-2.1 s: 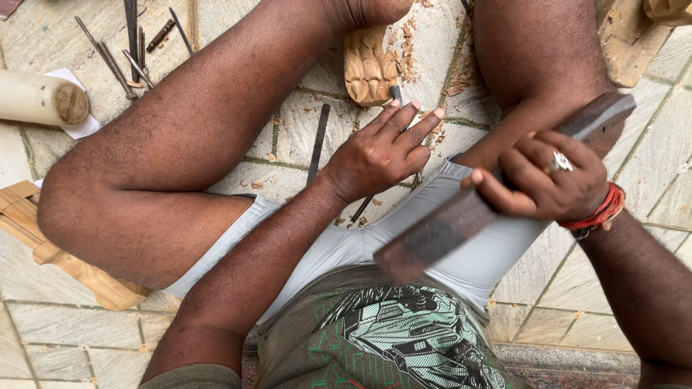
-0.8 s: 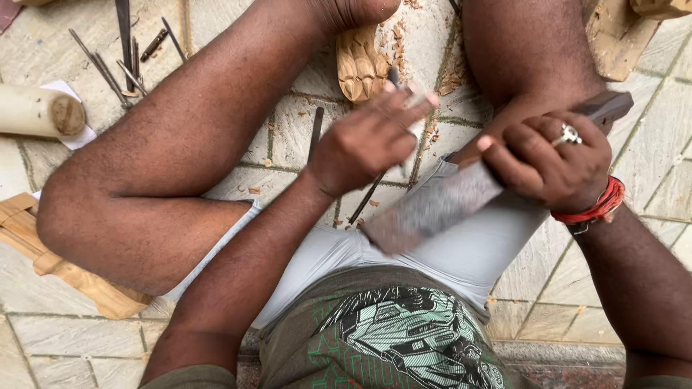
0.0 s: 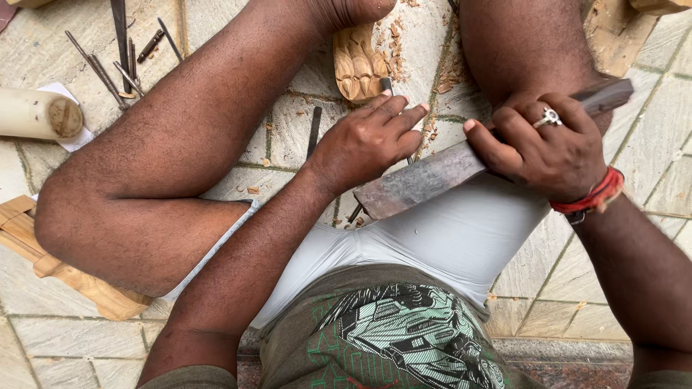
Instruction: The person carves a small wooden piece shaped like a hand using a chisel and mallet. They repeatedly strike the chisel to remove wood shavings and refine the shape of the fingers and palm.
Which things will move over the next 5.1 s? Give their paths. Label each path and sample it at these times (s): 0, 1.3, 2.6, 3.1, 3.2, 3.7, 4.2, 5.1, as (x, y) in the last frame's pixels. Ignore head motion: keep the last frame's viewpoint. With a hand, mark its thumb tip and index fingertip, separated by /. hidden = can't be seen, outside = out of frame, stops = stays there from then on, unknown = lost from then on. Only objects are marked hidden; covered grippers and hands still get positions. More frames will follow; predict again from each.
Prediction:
dark wooden mallet bar: (495, 149) (523, 62) (517, 66) (522, 64) (524, 62) (579, 56) (547, 64) (535, 61)
slim flared metal chisel: (397, 119) (356, 42) (380, 42) (392, 39) (391, 39) (367, 38) (370, 44) (376, 57)
left hand: (408, 132)/(403, 133) (381, 52)/(374, 42) (397, 52)/(382, 43) (403, 55)/(390, 46) (401, 52)/(390, 39) (384, 45)/(376, 32) (387, 56)/(378, 45) (400, 69)/(391, 60)
right hand: (487, 142)/(479, 124) (486, 117)/(550, 18) (483, 88)/(510, 53) (491, 81)/(520, 61) (495, 79)/(525, 59) (511, 89)/(538, 66) (503, 95)/(515, 68) (507, 94)/(530, 72)

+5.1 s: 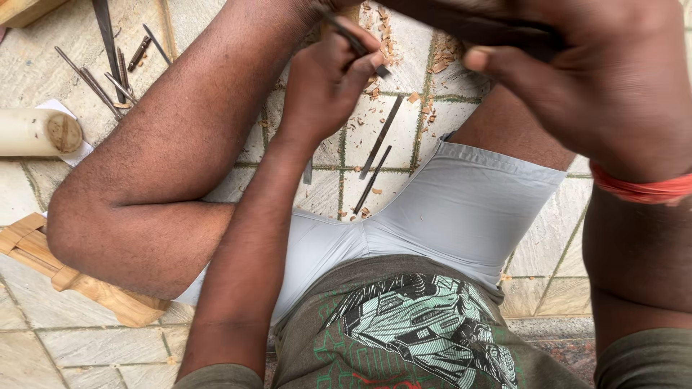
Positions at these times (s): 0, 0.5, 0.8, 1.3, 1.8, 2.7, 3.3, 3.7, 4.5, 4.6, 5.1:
dark wooden mallet bar: (519, 24) (583, 32) (552, 33) (490, 38) (507, 164) (497, 166) (515, 132) (657, 77) (645, 83) (636, 80) (629, 77)
slim flared metal chisel: (355, 42) (357, 18) (363, 18) (365, 65) (367, 105) (360, 103) (372, 93) (386, 81) (365, 169) (353, 171) (306, 167)
left hand: (381, 51)/(371, 44) (369, 29)/(360, 22) (373, 36)/(360, 24) (375, 43)/(349, 55) (378, 113)/(392, 96) (379, 104)/(393, 87) (360, 66)/(361, 45) (366, 64)/(365, 53) (341, 160)/(332, 151) (336, 155)/(324, 149) (306, 143)/(287, 144)
right hand: (493, 64)/(515, 36) (518, 94)/(544, 56) (501, 89)/(535, 42) (505, 93)/(527, 15) (491, 151)/(488, 129) (479, 140)/(469, 124) (502, 132)/(528, 85) (615, 120)/(636, 102) (596, 112)/(625, 92) (586, 114)/(617, 92) (587, 115)/(610, 89)

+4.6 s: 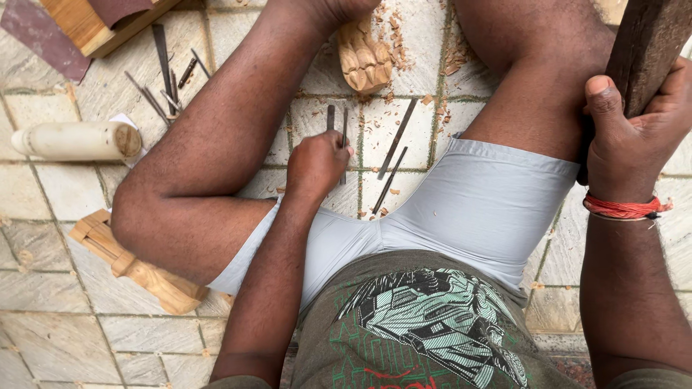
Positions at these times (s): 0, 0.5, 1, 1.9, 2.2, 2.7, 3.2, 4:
dark wooden mallet bar: (642, 59) (637, 58) (641, 29) (636, 26) (636, 23) (574, 39) (581, 42) (553, 32)
slim flared metal chisel: (344, 140) (308, 141) (293, 136) stops
wide flat metal chisel: (330, 121) (330, 121) (330, 121) (344, 141) (355, 133) (411, 23) (420, 37) hidden
left hand: (351, 149)/(342, 145) (325, 141)/(309, 141) (382, 148)/(379, 150) (336, 146)/(330, 146) (354, 148)/(346, 117) (405, 26)/(411, 10) (419, 29)/(422, 24) unknown
right hand: (591, 96)/(627, 74) (595, 98)/(620, 72) (583, 99)/(623, 76) (575, 93)/(632, 69) (577, 84)/(612, 72) (528, 102)/(608, 14) (543, 91)/(594, 26) (507, 97)/(587, 7)

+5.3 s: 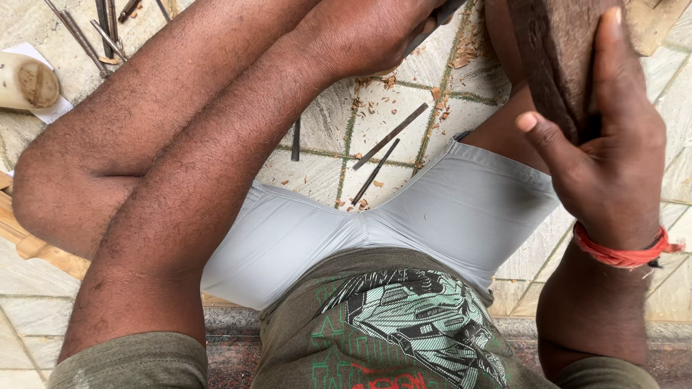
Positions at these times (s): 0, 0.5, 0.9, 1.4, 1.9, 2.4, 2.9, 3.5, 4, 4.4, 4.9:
dark wooden mallet bar: (562, 59) (595, 61) (611, 62) (572, 69) (637, 85) (635, 84) (631, 86) (618, 82) (615, 76) (612, 78) (582, 82)
wide flat metal chisel: hidden hidden (430, 19) (449, 29) (349, 133) (334, 151) stops
thin dark metal chisel: (375, 172) (375, 172) (375, 172) (375, 172) (375, 172) (386, 162) (393, 173) (430, 6) (478, 18) (477, 19) (484, 23)
right hand: (522, 119)/(628, 25) (519, 108)/(636, 26) (546, 126)/(659, 46) (505, 128)/(618, 48) (582, 141)/(663, 79) (572, 141)/(655, 82) (571, 138)/(652, 82) (560, 138)/(645, 85) (559, 140)/(641, 90) (558, 141)/(636, 90) (546, 147)/(630, 96)

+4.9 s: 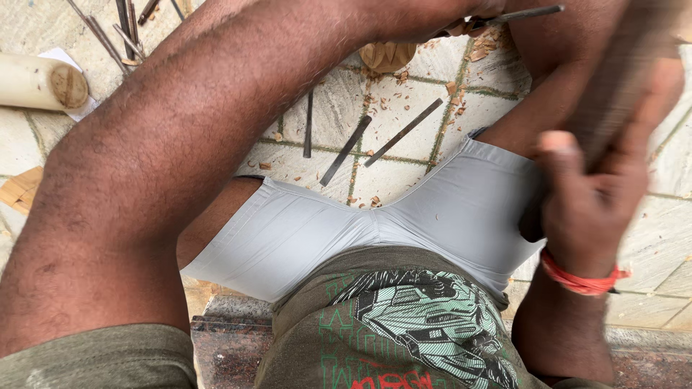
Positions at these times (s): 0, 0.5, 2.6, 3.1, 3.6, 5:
dark wooden mallet bar: (611, 81) (613, 75) (588, 64) (636, 56) (631, 46) (660, 42)
thin dark metal chisel: (506, 18) (510, 4) hidden hidden hidden hidden
right hand: (569, 149)/(663, 96) (546, 114)/(660, 48) (551, 117)/(685, 49) (556, 102)/outside (568, 110)/(688, 26) (605, 78)/outside

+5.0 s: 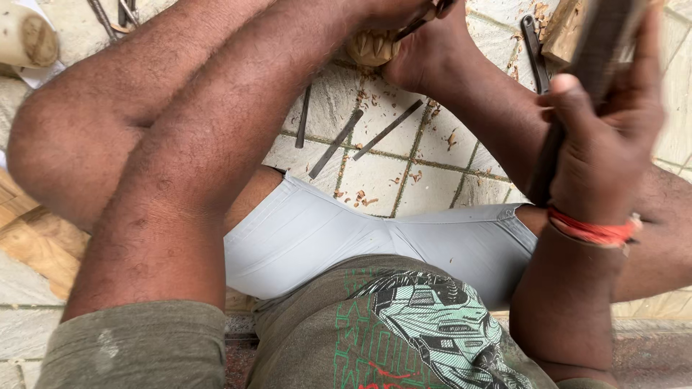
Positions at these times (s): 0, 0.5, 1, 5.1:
dark wooden mallet bar: (592, 65) (561, 50) (549, 35) (561, 23)
right hand: (557, 91)/(641, 26) (525, 92)/(605, 30) (520, 72)/outside (518, 31)/(528, 48)

